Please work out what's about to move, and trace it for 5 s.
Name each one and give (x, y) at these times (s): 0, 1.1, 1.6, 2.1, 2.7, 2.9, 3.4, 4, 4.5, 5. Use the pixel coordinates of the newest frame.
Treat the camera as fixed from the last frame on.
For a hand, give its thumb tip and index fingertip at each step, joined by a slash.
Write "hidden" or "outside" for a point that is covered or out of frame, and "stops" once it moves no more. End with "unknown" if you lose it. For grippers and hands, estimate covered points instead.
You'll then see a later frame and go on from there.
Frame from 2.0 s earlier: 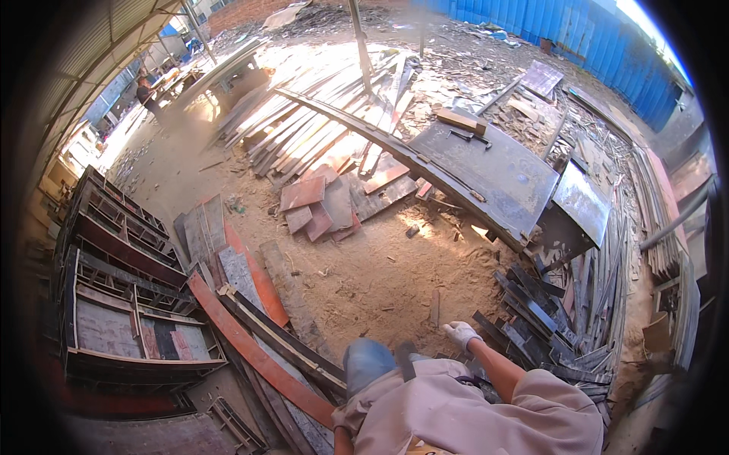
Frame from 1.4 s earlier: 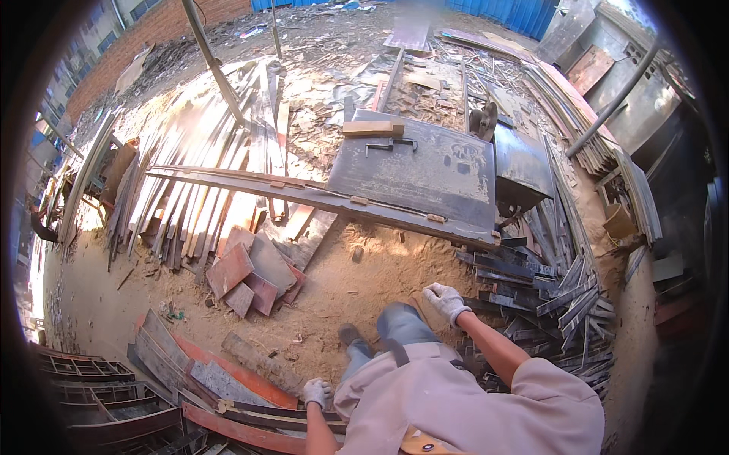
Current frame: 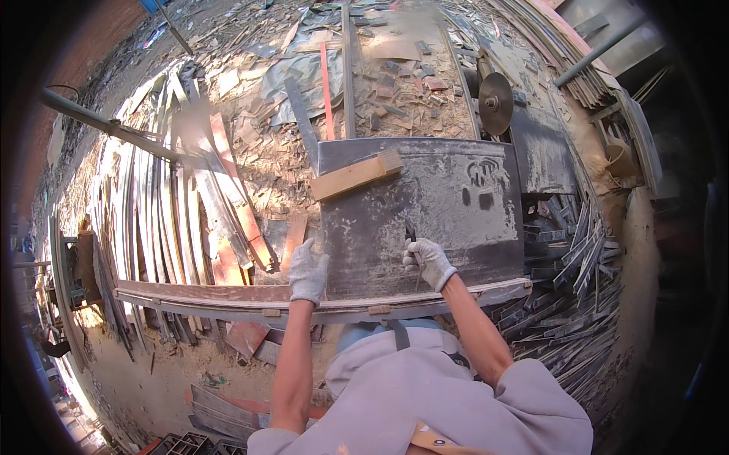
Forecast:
notched wooden block: (357, 175) (318, 284) (271, 380) (258, 378) (292, 356) (308, 352) (311, 388) (337, 315) (357, 280) (369, 284)
black metal C-clamp: (411, 237) (367, 292) (304, 368) (290, 366) (329, 347) (345, 343) (343, 371) (374, 319) (455, 327) (451, 317)
left hand: (325, 259)/(309, 241) (330, 303)/(342, 285) (280, 389)/(286, 369) (261, 385)/(274, 366) (291, 369)/(308, 344) (304, 364)/(319, 339) (310, 400)/(316, 371) (352, 342)/(355, 306) (332, 311)/(332, 281) (350, 294)/(353, 284)
right hand: (408, 247)/(406, 243) (407, 284)/(404, 275) (331, 278)/(328, 280) (524, 242)/(528, 251) (530, 252)/(534, 259) (479, 256)/(475, 271) (313, 303)/(309, 300) (378, 324)/(377, 323) (455, 338)/(453, 335) (455, 324)/(452, 324)

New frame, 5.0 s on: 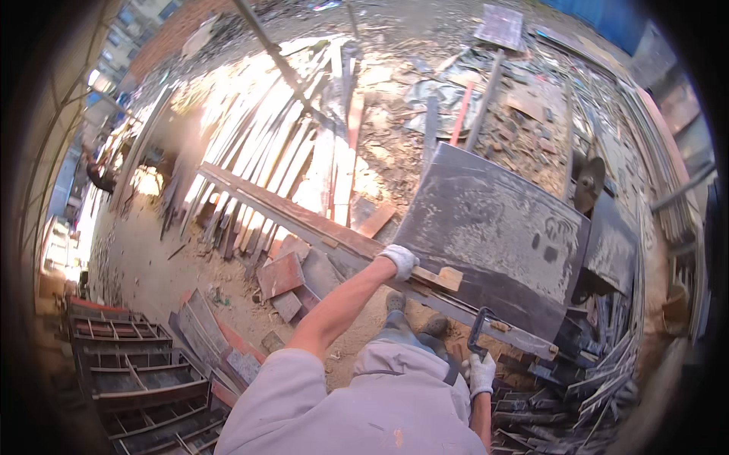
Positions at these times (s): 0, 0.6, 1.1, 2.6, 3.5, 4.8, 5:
notched wooden block: (424, 273) (443, 270) (448, 275) (438, 273) (364, 233) (380, 261) (381, 261)
black metal C-clamp: (477, 333) (502, 294) (494, 302) (490, 325) (451, 329) (455, 305) (472, 295)
left hand: (403, 272)/(410, 268) (435, 272)/(438, 269) (439, 280)/(441, 274) (432, 275)/(433, 272) (348, 253)/(350, 237) (377, 269)/(389, 257) (375, 269)/(389, 256)
right hand: (473, 354)/(470, 352) (500, 303)/(502, 310) (490, 311)/(490, 322) (471, 333)/(469, 340) (439, 342)/(435, 349) (435, 311)/(438, 311) (456, 298)/(459, 301)

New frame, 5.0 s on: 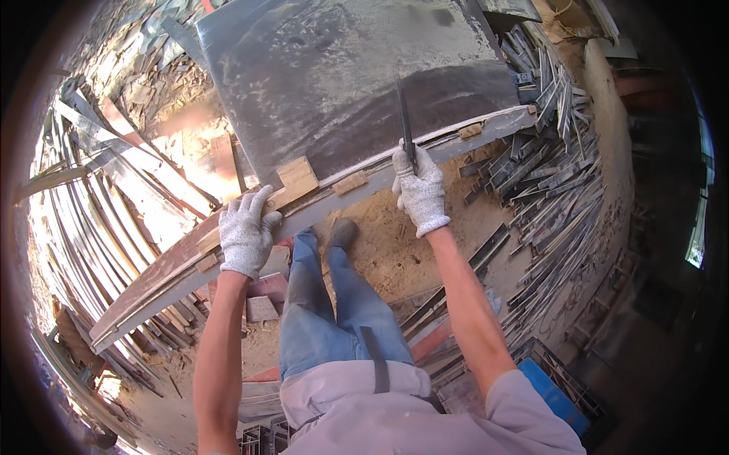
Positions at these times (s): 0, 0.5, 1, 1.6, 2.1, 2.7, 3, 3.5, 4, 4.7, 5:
notched wooden block: (267, 202) (261, 207) (267, 204) (276, 197) (277, 194) (276, 194) (274, 195) (278, 190) stops
black metal C-clamp: (407, 127) (434, 109) (430, 107) (428, 106) (428, 116) (422, 113) (369, 148) (277, 215) (281, 211) (286, 220) (287, 221)
left hand: (272, 217)/(268, 189) (271, 224)/(263, 195) (270, 218)/(265, 195) (280, 209)/(273, 188) (283, 207)/(275, 186) (282, 205)/(274, 185) (282, 204)/(273, 187) (272, 201)/(259, 172) (274, 202)/(267, 185) (277, 198)/(268, 191) (279, 197)/(271, 190)
right hand: (395, 150)/(396, 146) (417, 137)/(402, 144) (412, 134)/(399, 144) (407, 132)/(398, 151) (405, 131)/(400, 155) (403, 132)/(392, 142) (372, 187)/(362, 183) (299, 244)/(297, 234) (297, 242)/(299, 234) (320, 257)/(312, 252) (313, 263)/(311, 263)

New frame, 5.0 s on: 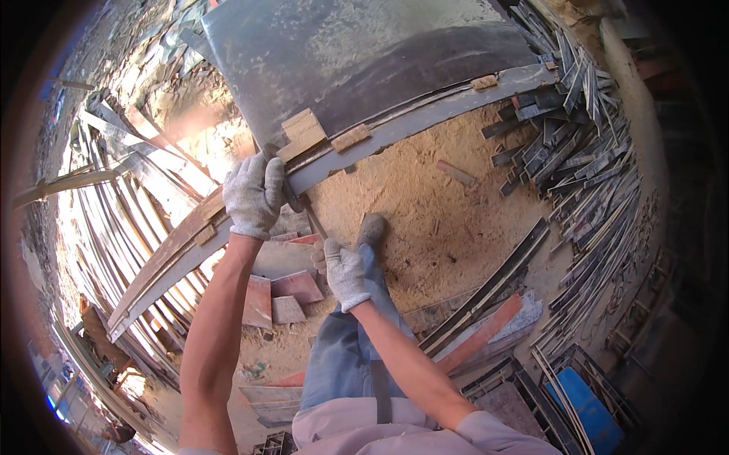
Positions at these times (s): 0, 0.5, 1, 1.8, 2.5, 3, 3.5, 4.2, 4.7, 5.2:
notched wooden block: (279, 154) (278, 154) (279, 154) (276, 149) (275, 150) (271, 147) (264, 145) (268, 152) (280, 151) (258, 176)
black metal C-clamp: (292, 193) (288, 194) (296, 194) (299, 196) (313, 202) (315, 201) (306, 195) (305, 192) (302, 194) (289, 219)
left hand: (278, 162)/(272, 159) (288, 170)/(268, 162) (288, 168)/(269, 159) (278, 165)/(262, 161) (274, 158)/(260, 148) (269, 157)/(260, 151) (264, 159)/(252, 151) (270, 163)/(257, 154) (289, 162)/(273, 158) (304, 283)/(302, 278)
right hand: (323, 243)/(324, 246) (317, 250)/(340, 224) (335, 238)/(316, 249) (318, 207)/(294, 221) (301, 211)/(285, 222) (284, 219)/(304, 203) (274, 224)/(289, 205) (303, 207)/(291, 217) (321, 199)/(310, 209) (470, 274)/(475, 282)

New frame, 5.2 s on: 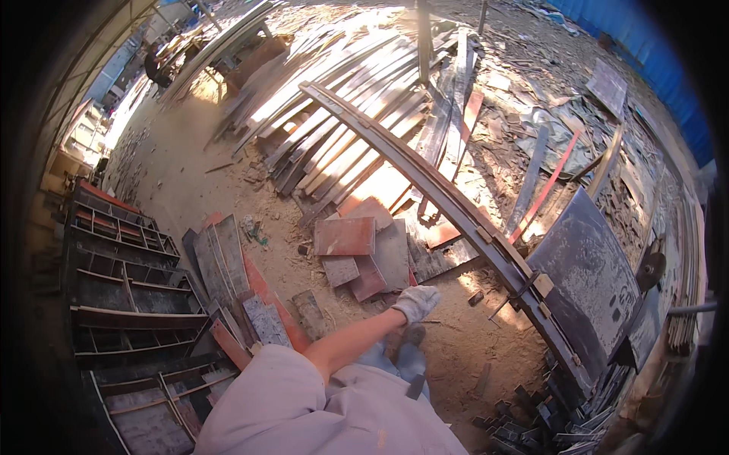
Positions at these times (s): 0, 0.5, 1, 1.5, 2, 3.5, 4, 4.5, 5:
left hand: (436, 299)/(432, 296) (295, 380)/(298, 381) (263, 342)/(267, 343) (222, 289)/(225, 291) (191, 198)/(194, 201) (173, 138)/(177, 138) (177, 145)/(179, 147) (177, 151)/(179, 154) (169, 147)/(172, 150)
right hand: (437, 412)/(431, 418) (468, 312)/(467, 318) (349, 289)/(358, 296) (274, 207)/(281, 214) (179, 158)/(184, 157) (177, 145)/(182, 149) (197, 158)/(200, 164) (205, 169)/(202, 172) (194, 143)/(193, 148)

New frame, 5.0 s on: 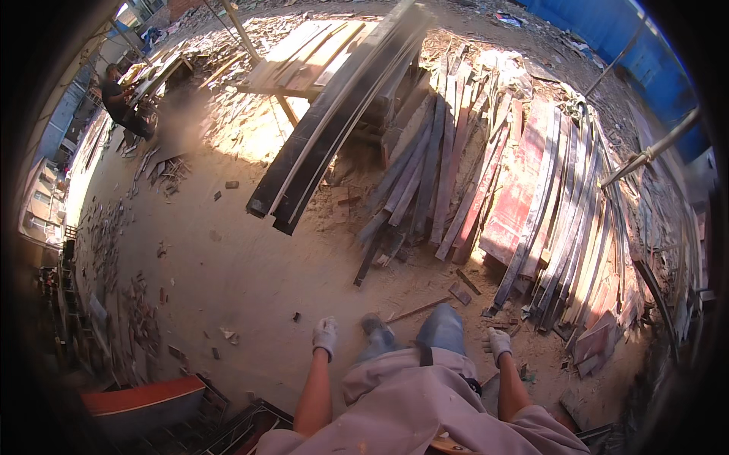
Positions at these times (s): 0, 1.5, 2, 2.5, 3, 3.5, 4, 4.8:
bundle of long black plywood strips: (342, 117) (361, 138) (351, 163) (346, 138) (354, 146) (351, 149) (344, 168) (346, 145)
left hand: (330, 316)/(333, 317) (282, 266)/(285, 262) (313, 218)/(327, 231) (295, 203)/(327, 226) (305, 213)/(327, 230) (302, 218)/(319, 231) (298, 213)/(318, 227) (289, 207)/(307, 230)
right hand: (490, 326)/(485, 333) (314, 215)/(320, 219) (304, 240)/(330, 253) (289, 233)/(326, 235) (300, 234)/(327, 238) (288, 238)/(320, 246) (305, 234)/(314, 236) (303, 245)/(315, 245)

